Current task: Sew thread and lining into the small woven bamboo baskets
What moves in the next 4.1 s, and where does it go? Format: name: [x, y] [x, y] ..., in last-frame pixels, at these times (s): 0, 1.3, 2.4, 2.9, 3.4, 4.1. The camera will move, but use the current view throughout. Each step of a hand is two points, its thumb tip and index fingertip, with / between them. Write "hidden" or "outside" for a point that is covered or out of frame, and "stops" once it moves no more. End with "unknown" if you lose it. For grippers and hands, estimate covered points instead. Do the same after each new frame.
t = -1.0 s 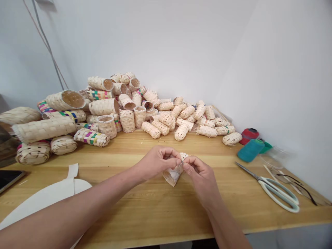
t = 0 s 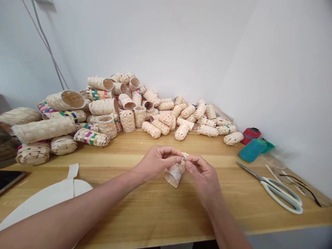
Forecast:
right hand: [185, 161]/[184, 163] [184, 162]/[182, 165] [187, 160]/[186, 163] [185, 160]/[184, 163] [191, 157]/[189, 161] [185, 160]/[184, 164]

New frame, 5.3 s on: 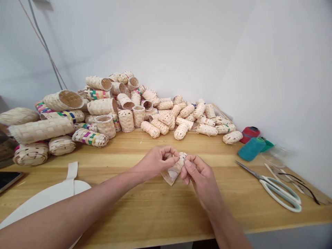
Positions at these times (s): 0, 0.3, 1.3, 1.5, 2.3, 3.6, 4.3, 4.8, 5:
small woven bamboo basket with white rim lining: [174, 170] [174, 170] [174, 170] [174, 170] [174, 170] [183, 166] [174, 166] [185, 171] [184, 168]
needle with dark thread: [183, 160] [182, 159] [184, 161] [182, 158] [186, 157] [247, 176] hidden hidden hidden
left hand: [182, 159]/[177, 161] [184, 161]/[181, 160] [182, 163]/[180, 164] [181, 160]/[179, 162] [180, 157]/[177, 161] [172, 171]/[189, 168] [177, 155]/[182, 151] [184, 189]/[183, 164] [183, 183]/[183, 164]
right hand: [185, 160]/[184, 165] [183, 160]/[182, 166] [186, 159]/[185, 164] [185, 159]/[184, 164] [191, 156]/[190, 160] [267, 177]/[261, 174] unknown

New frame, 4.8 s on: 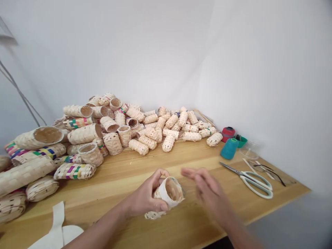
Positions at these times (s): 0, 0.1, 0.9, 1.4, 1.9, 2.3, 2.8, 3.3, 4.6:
small woven bamboo basket with white rim lining: [165, 197] [164, 195] [166, 187] [162, 187] [156, 181] [156, 180] [158, 177] [160, 183] [156, 178]
needle with dark thread: hidden hidden [187, 160] [182, 167] [192, 162] [199, 159] [233, 173] [218, 183] [186, 175]
left hand: [168, 212]/[170, 183] [168, 205]/[170, 183] [160, 177]/[171, 169] [169, 182]/[170, 168] [159, 172]/[166, 169] [160, 172]/[164, 169] [168, 181]/[164, 162] [165, 174]/[165, 163] [161, 176]/[166, 164]
right hand: [197, 176]/[191, 178] [178, 174]/[176, 185] [188, 160]/[185, 160] [183, 168]/[180, 168] [192, 165]/[189, 167] [197, 165]/[195, 167] [239, 173]/[234, 173] [227, 176]/[223, 175] [187, 174]/[187, 180]

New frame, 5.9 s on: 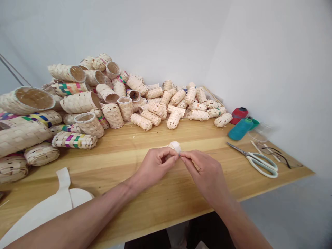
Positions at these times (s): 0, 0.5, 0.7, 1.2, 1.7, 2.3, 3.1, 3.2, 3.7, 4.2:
left hand: [180, 157]/[181, 162] [181, 159]/[180, 166] [181, 159]/[180, 165] [179, 160]/[178, 164] [180, 158]/[177, 163] [176, 158]/[178, 163] [178, 158]/[182, 158] [178, 158]/[181, 158] [174, 156]/[176, 158] [175, 155]/[177, 157]
right hand: [184, 157]/[179, 157] [186, 159]/[182, 161] [186, 159]/[181, 162] [185, 160]/[181, 163] [186, 159]/[182, 161] [183, 158]/[180, 163] [185, 159]/[182, 163] [185, 160]/[183, 163] [185, 160]/[183, 164] [183, 157]/[181, 159]

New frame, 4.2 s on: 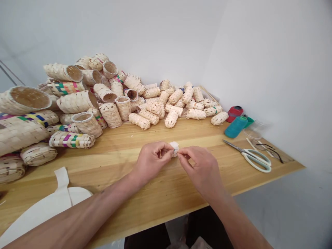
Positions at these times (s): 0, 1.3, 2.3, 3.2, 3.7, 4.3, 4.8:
needle with dark thread: [176, 152] [177, 152] [177, 153] [177, 154] [177, 153] [175, 155] [190, 159]
left hand: [173, 152]/[175, 153] [175, 152]/[176, 154] [175, 153]/[174, 157] [174, 153]/[174, 158] [175, 153]/[178, 155] [172, 154]/[172, 160] [177, 157]/[179, 155]
right hand: [181, 154]/[178, 156] [181, 152]/[177, 154] [182, 154]/[179, 155] [181, 155]/[178, 157] [182, 154]/[179, 156] [180, 154]/[177, 158] [263, 147]/[255, 143]

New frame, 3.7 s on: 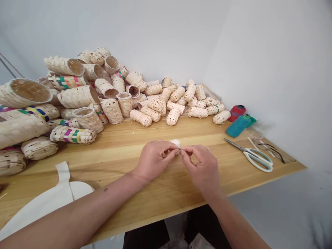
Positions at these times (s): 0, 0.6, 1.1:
needle with dark thread: [179, 150] [177, 152] [193, 156]
left hand: [178, 151]/[180, 153] [174, 151]/[174, 157] [179, 154]/[181, 152]
right hand: [184, 151]/[181, 153] [182, 152]/[179, 155] [266, 146]/[258, 142]

